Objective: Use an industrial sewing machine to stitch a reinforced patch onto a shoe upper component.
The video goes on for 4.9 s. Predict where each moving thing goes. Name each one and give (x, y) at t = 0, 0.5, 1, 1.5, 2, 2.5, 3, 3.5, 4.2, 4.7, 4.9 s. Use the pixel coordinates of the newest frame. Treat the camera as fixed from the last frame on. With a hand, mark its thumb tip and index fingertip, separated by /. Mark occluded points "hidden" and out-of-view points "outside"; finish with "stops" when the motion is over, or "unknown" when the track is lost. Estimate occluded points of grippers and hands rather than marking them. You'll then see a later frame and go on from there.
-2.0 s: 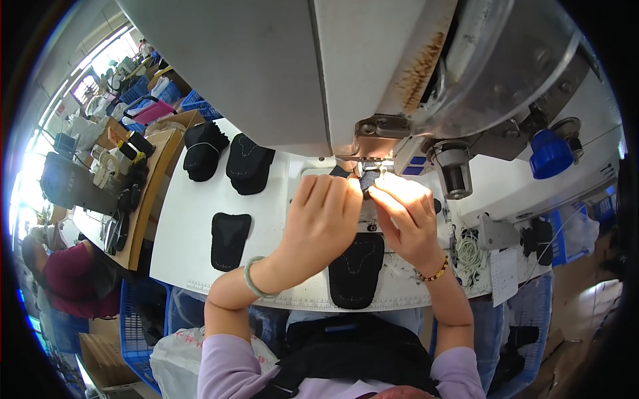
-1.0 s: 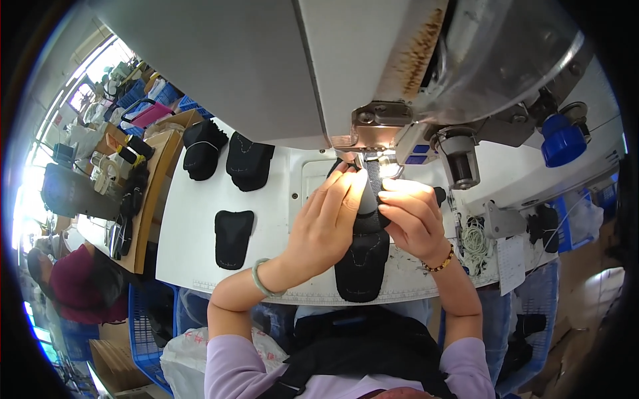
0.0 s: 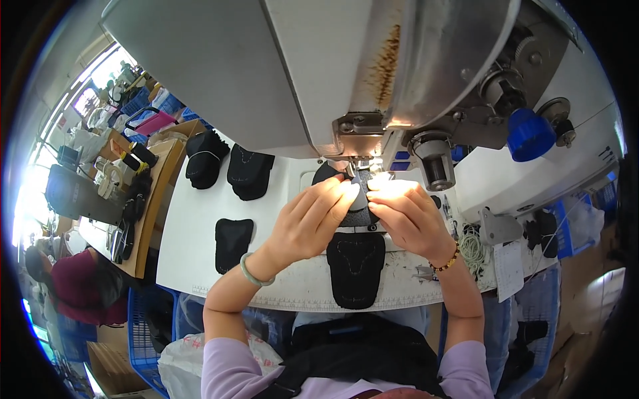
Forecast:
black mesh shoe tongue with patch: (357, 198) (354, 190) (349, 181) (328, 177) (328, 184) (329, 197) (336, 200) (340, 197) (356, 200) stops
left hand: (336, 209)/(350, 187) (333, 197)/(345, 179) (328, 189)/(340, 174) (329, 153)/(330, 145) (330, 163)/(343, 159) (329, 172)/(341, 170) (330, 184)/(339, 184) (330, 189)/(339, 192) (354, 201)/(358, 197) (361, 208)/(363, 205) (360, 201)/(361, 199)
right hand: (378, 217)/(373, 207) (374, 211)/(365, 196) (374, 204)/(361, 189) (371, 197)/(369, 183) (370, 201)/(365, 187) (370, 209)/(359, 195) (369, 214)/(354, 204) (375, 212)/(363, 200) (387, 208)/(386, 193) (392, 204)/(387, 192) (398, 202)/(387, 188)

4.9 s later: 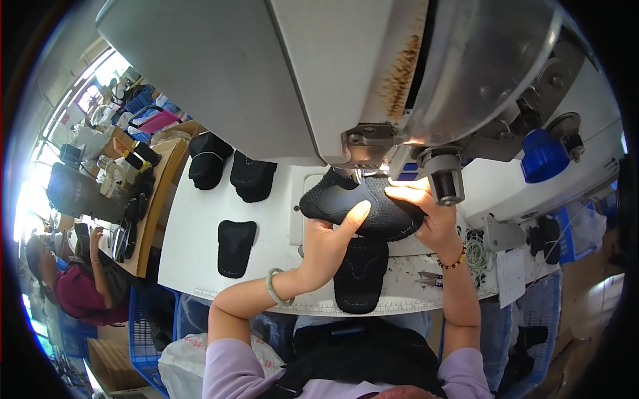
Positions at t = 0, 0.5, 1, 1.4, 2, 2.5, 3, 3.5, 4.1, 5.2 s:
black mesh shoe tongue with patch: (362, 202) (357, 204) (355, 201) (352, 196) (219, 230) (243, 237) stops
black mesh shoe tongue: (360, 274) (360, 274) (360, 274) (360, 274) (360, 274) (360, 274) (360, 274) (356, 269) (355, 247) (352, 247)
black T-shaped reinforcement patch: hidden hidden hidden (423, 216) (423, 213) (422, 210) (362, 253) (362, 247) (364, 230) (357, 231)
left hand: (364, 206)/(365, 204) (346, 185)/(350, 181) (338, 180)/(349, 180) (324, 165)/(336, 158) (204, 217)/(207, 212) (237, 227)/(221, 226) (347, 258)/(347, 232) (359, 249)/(361, 238) (351, 234)/(359, 231) (351, 236)/(357, 234)
right hand: (403, 206)/(392, 192) (394, 214)/(381, 199) (392, 210)/(383, 198) (444, 171)/(443, 159) (423, 225)/(430, 213) (431, 216)/(434, 211) (367, 272)/(370, 269) (367, 264)/(373, 266) (373, 241)/(381, 237) (366, 241)/(377, 241)

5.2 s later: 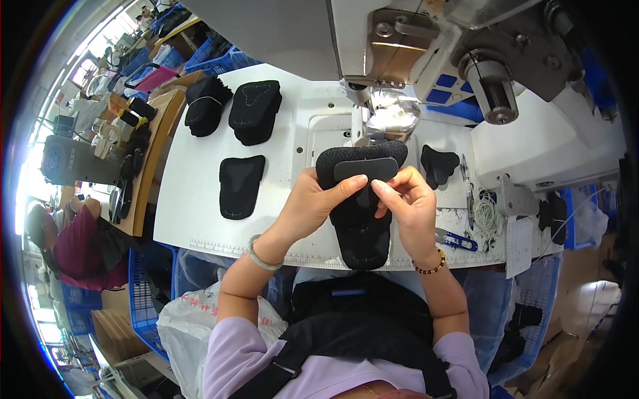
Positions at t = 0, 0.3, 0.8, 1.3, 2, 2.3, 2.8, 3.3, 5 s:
black mesh shoe tongue: (360, 190) (359, 183) (348, 174) (365, 142) (364, 141) (363, 142) (367, 144) (366, 137) (360, 129)
black T-shaped reinforcement patch: (364, 175) (362, 167) (345, 156) (360, 121) (364, 123) (364, 126) (365, 127) (356, 119) (334, 120)
left hand: (359, 177)/(366, 176) (356, 165)/(364, 163) (335, 156)/(341, 148) (348, 107)/(357, 105) (356, 115)/(364, 110) (356, 117)/(364, 110) (357, 115)/(365, 112) (355, 103)/(364, 97) (356, 116)/(361, 113)
right hand: (375, 185)/(387, 186) (407, 177)/(420, 171) (380, 190)/(361, 189) (381, 154)/(379, 130) (380, 160)/(382, 133) (381, 158)/(380, 135) (382, 162)/(379, 135) (398, 155)/(380, 133) (420, 140)/(411, 124)

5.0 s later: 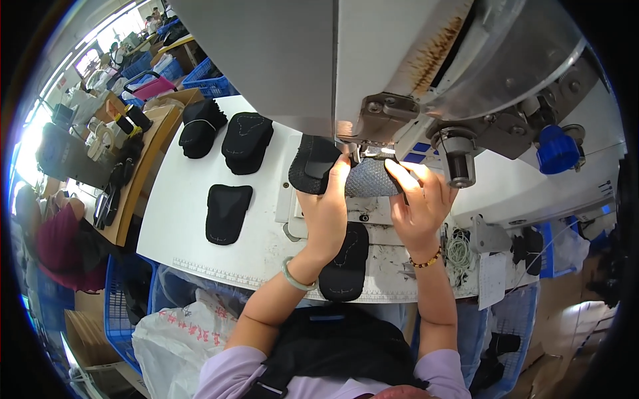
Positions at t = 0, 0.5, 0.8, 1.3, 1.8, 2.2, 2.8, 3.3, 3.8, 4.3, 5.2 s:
black mesh shoe tongue: (346, 174) (346, 175) (345, 176) (343, 181) (348, 180) (356, 182) (360, 182) (363, 179) (351, 177) (348, 172) (354, 175)
black T-shaped reinforcement patch: (323, 162) (330, 168) (331, 174) (342, 181) (346, 180) (358, 184) (363, 182) (364, 179) (353, 173) (348, 164) hidden
left hand: (343, 161)/(349, 159) (313, 148)/(324, 139) (329, 155)/(337, 149) (340, 169)/(344, 166) (313, 178)/(322, 171) (336, 203)/(351, 168) (345, 201)/(361, 187) (342, 195)/(359, 181) (332, 175)/(347, 164) (332, 166)/(341, 155) (326, 174)/(346, 162)
right hand: (400, 184)/(393, 171) (401, 178)/(405, 170) (406, 176)/(415, 166) (399, 187)/(412, 178) (376, 197)/(363, 214) (374, 196)/(362, 198) (386, 204)/(382, 197) (382, 202)/(378, 191) (369, 196)/(362, 184) (366, 188)/(364, 173) (367, 191)/(368, 179)

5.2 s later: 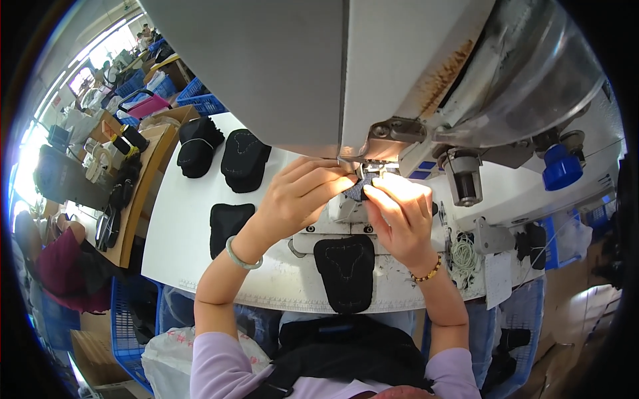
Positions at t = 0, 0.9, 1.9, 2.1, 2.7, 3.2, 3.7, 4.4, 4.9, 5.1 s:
black mesh shoe tongue: (356, 190) (359, 182) (363, 204) (364, 205) (360, 199) (355, 190) (354, 182) (326, 179) (329, 189) (333, 196)
black T-shaped reinforcement patch: hidden hidden (365, 203) (365, 203) (360, 198) (356, 187) (351, 179) (335, 172) (339, 180) (339, 180)
left hand: (328, 191)/(348, 178) (333, 195)/(350, 182) (342, 212)/(360, 187) (338, 217)/(360, 189) (332, 208)/(351, 187) (337, 192)/(348, 176) (336, 183)/(344, 171) (332, 162)/(343, 161) (332, 167)/(350, 167) (332, 171)/(343, 165)
right hand: (370, 204)/(371, 193) (368, 202)/(372, 189) (373, 220)/(382, 210) (374, 226)/(379, 217) (380, 223)/(376, 213) (376, 212)/(367, 201) (370, 202)/(371, 189) (370, 199)/(369, 185) (372, 200)/(372, 184) (366, 209)/(362, 199)

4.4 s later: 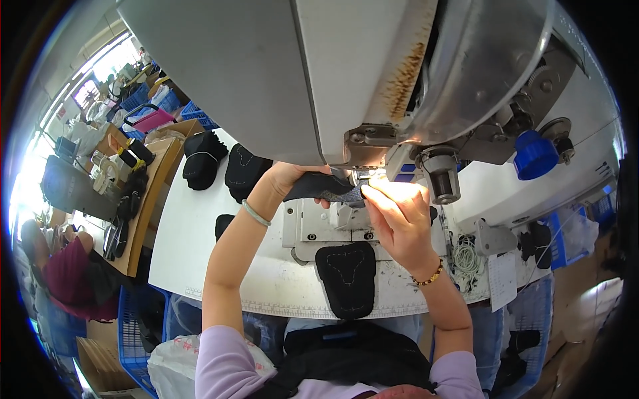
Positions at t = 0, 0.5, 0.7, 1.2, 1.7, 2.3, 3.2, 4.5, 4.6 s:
black mesh shoe tongue: (323, 188) (327, 197) (330, 203) (333, 208) (340, 207) (353, 209) (359, 208) (335, 193) (273, 172)
black T-shaped reinforcement patch: (332, 181) (335, 188) (336, 189) (330, 204) (335, 203) (341, 205) (339, 197) (327, 178) (271, 163)
left hand: (329, 171)/(340, 169) (328, 176)/(346, 175) (329, 180)/(340, 174) (329, 191)/(337, 190) (328, 199)/(338, 202) (354, 213)/(362, 211) (353, 205)/(358, 211) (308, 159)/(313, 155) (255, 157)/(255, 161)
right hand: (367, 206)/(365, 192) (368, 206)/(367, 190) (363, 215)/(357, 205) (367, 222)/(353, 210) (375, 220)/(366, 208) (384, 217)/(387, 202) (397, 208)/(384, 197) (438, 170)/(442, 164) (431, 180)/(437, 175)

